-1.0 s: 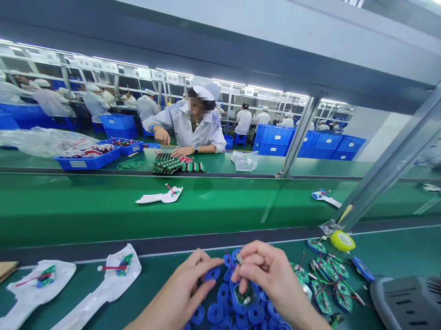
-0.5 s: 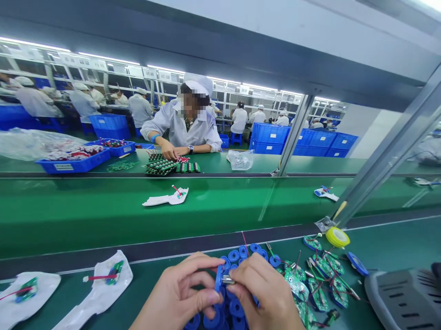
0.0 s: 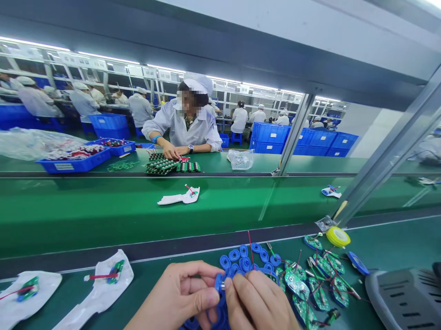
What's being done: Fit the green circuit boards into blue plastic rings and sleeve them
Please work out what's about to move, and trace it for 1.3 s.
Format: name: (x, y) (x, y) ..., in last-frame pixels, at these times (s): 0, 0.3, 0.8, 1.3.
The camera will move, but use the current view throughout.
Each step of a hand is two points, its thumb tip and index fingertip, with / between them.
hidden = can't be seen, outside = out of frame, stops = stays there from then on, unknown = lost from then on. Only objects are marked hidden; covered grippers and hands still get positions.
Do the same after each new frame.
green circuit board with wired connector: (227, 287) (239, 288) (261, 291) (265, 282)
blue plastic ring: (220, 283) (220, 284) (242, 253) (248, 245)
white plastic handle shell: (183, 196) (183, 196) (203, 197) (204, 214)
left hand: (225, 293)/(228, 276) (224, 300)/(229, 271) (197, 204)/(196, 195) (193, 211)/(192, 203)
right hand: (238, 280)/(225, 296) (224, 289)/(221, 284) (243, 260)/(241, 258) (248, 253)/(246, 251)

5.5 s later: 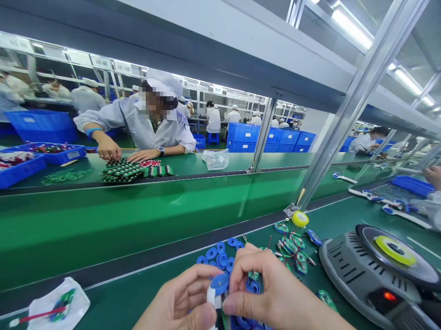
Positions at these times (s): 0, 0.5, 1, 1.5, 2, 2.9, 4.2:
blue plastic ring: (220, 283) (212, 282) (211, 273) (186, 202) hidden hidden hidden
white plastic handle shell: (214, 299) (214, 305) (222, 307) (196, 200) stops
green circuit board with wired connector: hidden hidden hidden (254, 265) (253, 267) (224, 278) hidden
blue plastic ring: hidden hidden hidden hidden (205, 253) (214, 277) (216, 275)
right hand: (220, 312)/(235, 306) (223, 287)/(233, 277) (219, 289)/(213, 272) (262, 248)/(258, 250) (240, 230)/(245, 236) (230, 276)/(221, 284) (219, 282)/(221, 282)

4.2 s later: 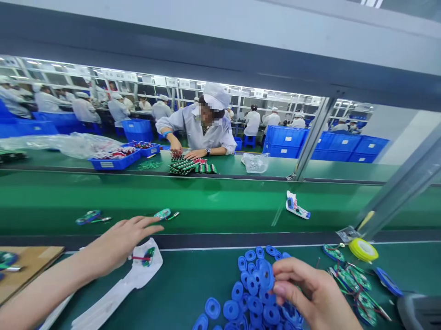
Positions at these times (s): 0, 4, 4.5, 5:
blue plastic ring: (266, 274) (264, 280) (264, 282) (285, 222)
white plastic handle shell: (132, 276) (293, 314) (289, 300) (314, 246)
right hand: (270, 282)/(270, 283) (276, 290)/(284, 292) (288, 281)/(276, 280) (298, 221)/(289, 222)

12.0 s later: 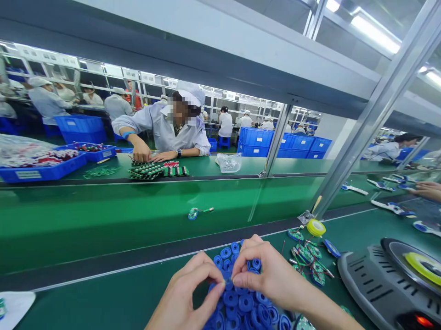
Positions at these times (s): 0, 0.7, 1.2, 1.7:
green circuit board with wired connector: (194, 214) (194, 214) (236, 220) (211, 275)
blue plastic ring: hidden hidden (188, 290) (196, 272)
right hand: (230, 285)/(231, 281) (220, 208)/(222, 201) (251, 196)/(259, 184) (210, 275)/(219, 248)

